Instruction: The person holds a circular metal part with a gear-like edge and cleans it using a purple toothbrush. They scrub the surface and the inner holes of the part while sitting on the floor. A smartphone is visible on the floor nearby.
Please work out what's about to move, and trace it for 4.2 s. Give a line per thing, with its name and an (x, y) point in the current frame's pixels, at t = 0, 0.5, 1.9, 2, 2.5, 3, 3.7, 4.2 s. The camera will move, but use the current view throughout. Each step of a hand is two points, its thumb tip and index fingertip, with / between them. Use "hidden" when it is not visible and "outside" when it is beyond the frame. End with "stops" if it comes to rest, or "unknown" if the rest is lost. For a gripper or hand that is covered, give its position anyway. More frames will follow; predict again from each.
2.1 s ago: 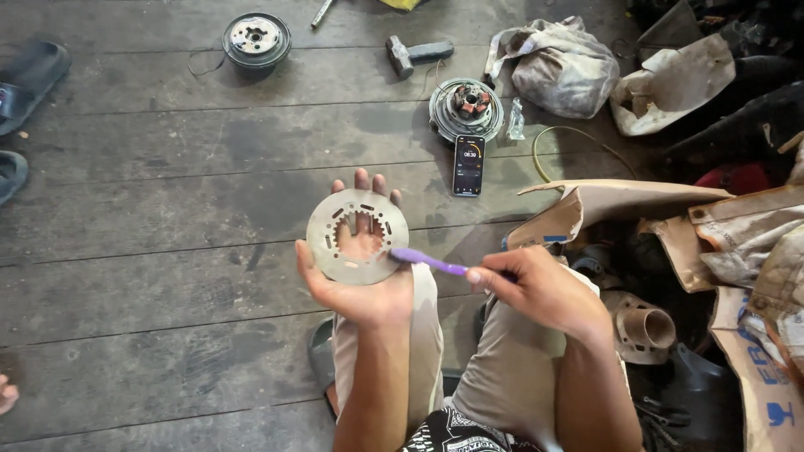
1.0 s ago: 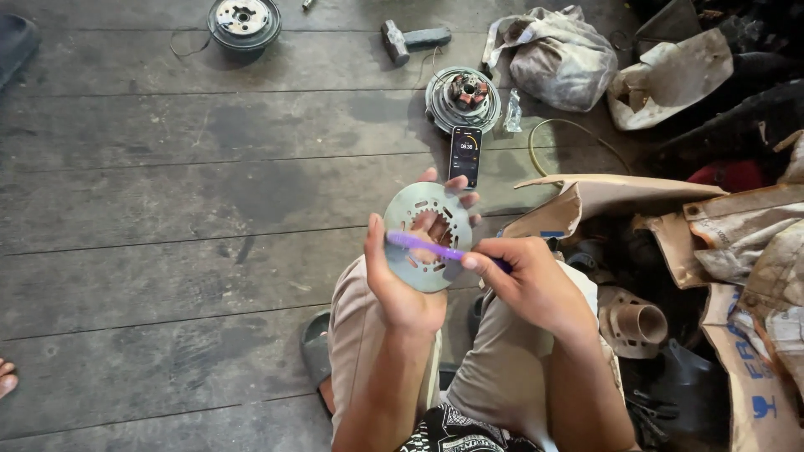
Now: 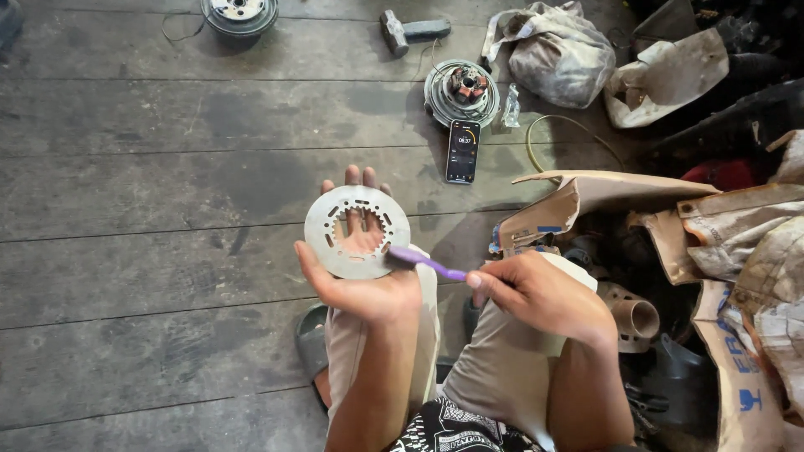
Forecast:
toothed metal clutch plate: (358, 232) (381, 227) (391, 218) (390, 217) (390, 219) (387, 218) (381, 219) (380, 220)
purple toothbrush: (447, 272) (468, 223) (482, 209) (493, 208) (479, 201) (482, 207) (485, 210) (482, 219)
left hand: (292, 244)/(323, 184) (322, 233)/(354, 172) (334, 217)/(374, 160) (336, 216)/(376, 159) (332, 218)/(374, 159) (324, 217)/(369, 155) (320, 219)/(363, 155) (317, 220)/(359, 156)
right hand: (477, 274)/(492, 307) (491, 238)/(496, 268) (504, 221)/(498, 245) (515, 220)/(499, 241) (501, 215)/(492, 238) (503, 219)/(495, 240) (506, 222)/(501, 236) (500, 232)/(500, 249)

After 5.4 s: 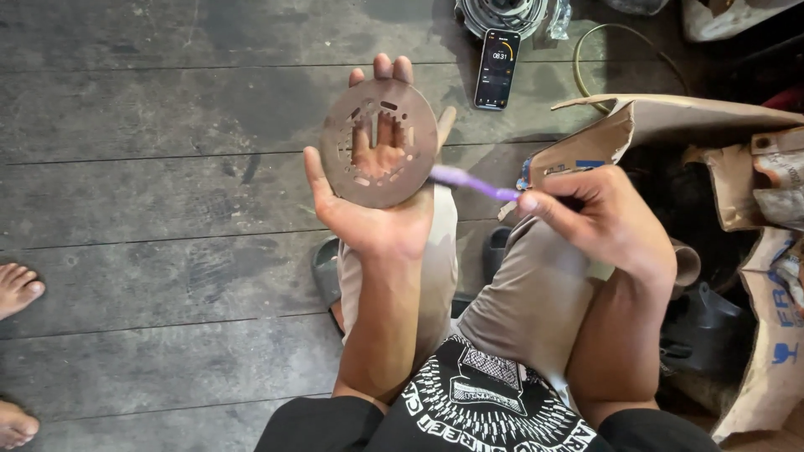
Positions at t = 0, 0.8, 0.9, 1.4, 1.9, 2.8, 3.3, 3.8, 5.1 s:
toothed metal clutch plate: (379, 143) (373, 143) (377, 143) (396, 148) (403, 146) (429, 151) (423, 151) (366, 155) (368, 151)
purple toothbrush: (500, 193) (533, 183) (533, 173) (487, 211) (513, 163) (464, 190) (479, 145) (472, 201) (498, 163)
left hand: (313, 146)/(352, 77) (302, 146)/(344, 72) (303, 149)/(346, 68) (320, 154)/(368, 70) (333, 149)/(380, 66) (365, 145)/(411, 73) (368, 147)/(406, 75) (302, 170)/(320, 92) (298, 162)/(326, 84)
right hand: (527, 204)/(517, 213) (555, 192)/(543, 212) (556, 184)/(542, 203) (516, 223)/(512, 221) (534, 176)/(527, 186) (490, 209)/(502, 227) (500, 169)/(507, 196) (502, 219)/(507, 236) (522, 189)/(524, 199)

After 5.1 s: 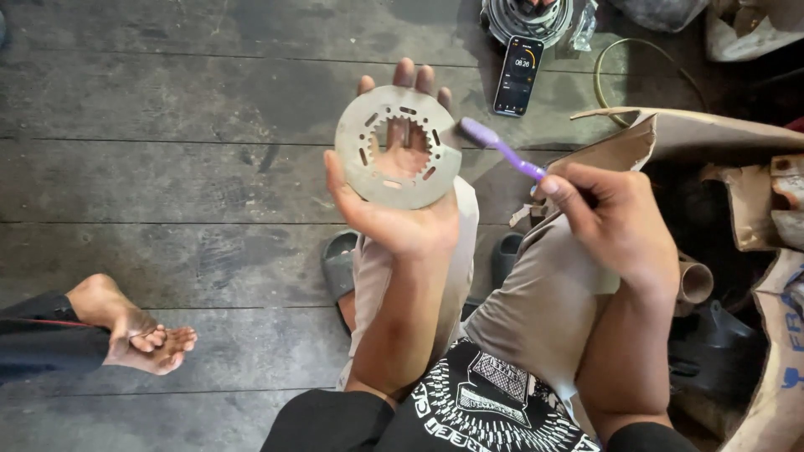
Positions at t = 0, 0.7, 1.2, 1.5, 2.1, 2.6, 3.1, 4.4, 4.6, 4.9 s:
toothed metal clutch plate: (398, 147) (401, 164) (396, 174) (388, 171) (458, 158) (465, 159) (466, 157) (454, 150) stops
purple toothbrush: (524, 167) (490, 218) (495, 219) (491, 225) (508, 178) (515, 182) (514, 180) (518, 166) (516, 168) (509, 169)
left hand: (330, 154)/(362, 78) (341, 171)/(364, 103) (342, 196)/(348, 109) (334, 193)/(339, 109) (403, 131)/(454, 77) (420, 120)/(470, 82) (418, 123)/(474, 79) (427, 139)/(451, 71) (434, 140)/(449, 67) (441, 146)/(443, 67)
right hand: (546, 194)/(548, 205) (525, 227)/(516, 227) (528, 233)/(526, 237) (526, 233)/(521, 236) (528, 201)/(529, 213) (540, 201)/(531, 206) (539, 195)/(531, 209) (541, 182)/(530, 208) (537, 178)/(532, 217) (533, 181)/(533, 225)

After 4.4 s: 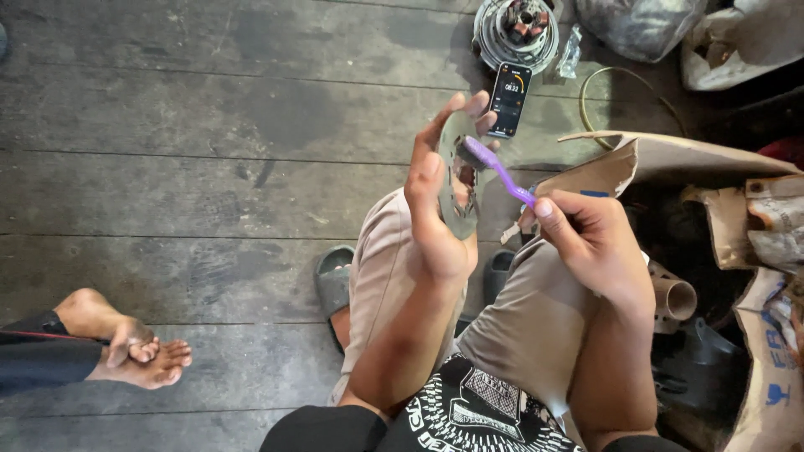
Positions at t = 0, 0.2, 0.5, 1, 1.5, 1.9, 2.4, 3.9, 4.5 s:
toothed metal clutch plate: (460, 175) (462, 177) (463, 177) (444, 172) (455, 173) (444, 172) (441, 177) (448, 181) (434, 179)
purple toothbrush: (516, 191) (515, 193) (510, 194) (552, 155) (544, 141) (535, 148) hidden (494, 131) (463, 180)
left hand: (435, 163)/(458, 100) (442, 165)/(457, 97) (450, 171)/(451, 97) (397, 146)/(432, 101) (392, 148)/(441, 104) (384, 154)/(423, 102) (384, 161)/(416, 105) (394, 158)/(444, 113) (377, 153)/(432, 112)
right hand: (539, 207)/(528, 231) (536, 203)/(530, 241) (533, 206)/(531, 248) (567, 169)/(557, 199) (558, 155)/(557, 180) (550, 160)/(545, 183) (540, 160)/(535, 181) (524, 136)/(542, 182) (500, 178)/(527, 201)

